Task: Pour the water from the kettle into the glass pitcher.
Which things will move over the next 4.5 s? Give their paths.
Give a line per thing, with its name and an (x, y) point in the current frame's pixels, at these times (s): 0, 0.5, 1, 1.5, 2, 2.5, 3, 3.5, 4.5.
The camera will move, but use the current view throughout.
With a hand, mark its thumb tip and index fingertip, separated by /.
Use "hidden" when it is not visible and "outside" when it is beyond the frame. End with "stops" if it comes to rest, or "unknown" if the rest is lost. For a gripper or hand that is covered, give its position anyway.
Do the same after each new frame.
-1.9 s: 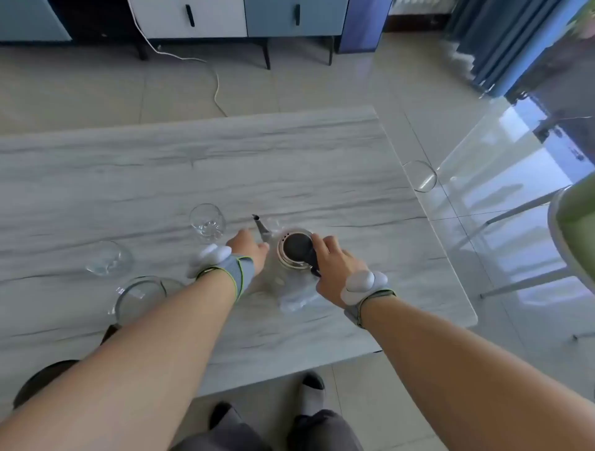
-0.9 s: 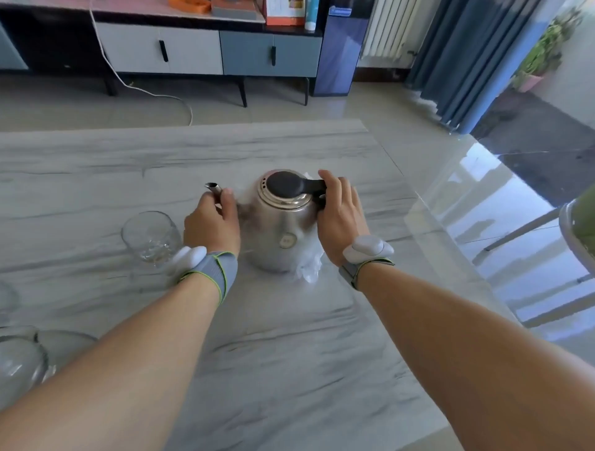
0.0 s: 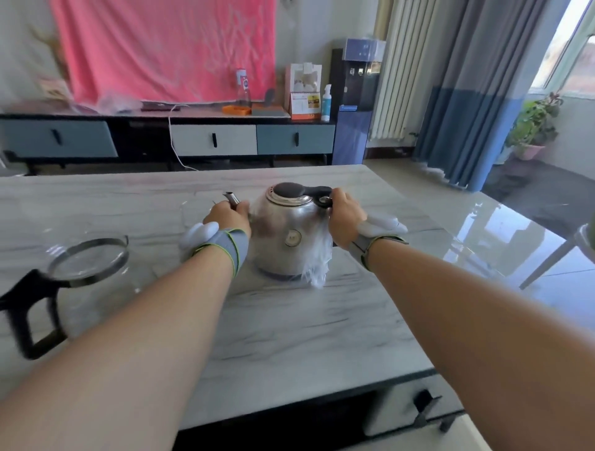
stainless steel kettle: (289, 232) (277, 251) (264, 256) (265, 254) (265, 252) (296, 247) (310, 246) stops
glass pitcher with black handle and lid: (100, 290) (100, 290) (100, 290) (100, 290) (103, 287) (143, 275) (182, 266) stops
left hand: (243, 201)/(237, 215) (223, 222)/(222, 234) (208, 229)/(211, 240) (197, 241)/(200, 232) (132, 233)/(123, 207) (162, 244)/(131, 238) (204, 243)/(185, 228) (255, 255)/(249, 244) (265, 229)/(274, 237)
right hand: (336, 213)/(330, 204) (330, 234)/(322, 188) (326, 255)/(322, 250) (327, 255)/(323, 250) (318, 252)/(323, 249) (347, 254)/(351, 250) (366, 254)/(369, 249) (370, 255)/(367, 245) (361, 246)/(356, 261)

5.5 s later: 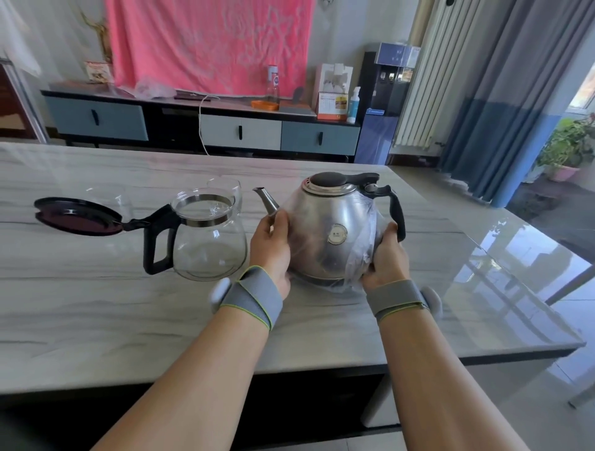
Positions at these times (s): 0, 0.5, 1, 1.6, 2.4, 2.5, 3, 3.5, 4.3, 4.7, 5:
stainless steel kettle: (330, 231) (320, 233) (316, 230) stops
left hand: (283, 209)/(293, 211) (272, 211)/(282, 214) (265, 213)/(275, 213) stops
right hand: (387, 223)/(367, 228) (377, 224)/(359, 228) (374, 219)/(358, 230) stops

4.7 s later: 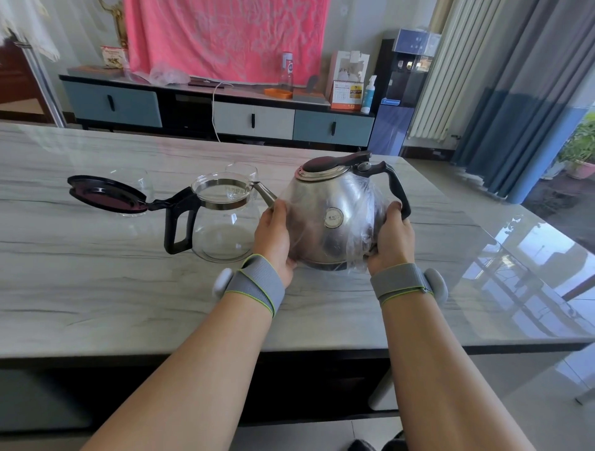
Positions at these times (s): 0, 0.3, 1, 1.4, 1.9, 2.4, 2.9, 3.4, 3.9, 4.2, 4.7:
right hand: (391, 205)/(377, 212) (391, 205)/(375, 211) (390, 204)/(375, 211) (393, 203)/(376, 207) (392, 205)/(377, 210) (391, 203)/(375, 209) (384, 196)/(373, 199) (380, 196)/(370, 201) (385, 190)/(369, 199) stops

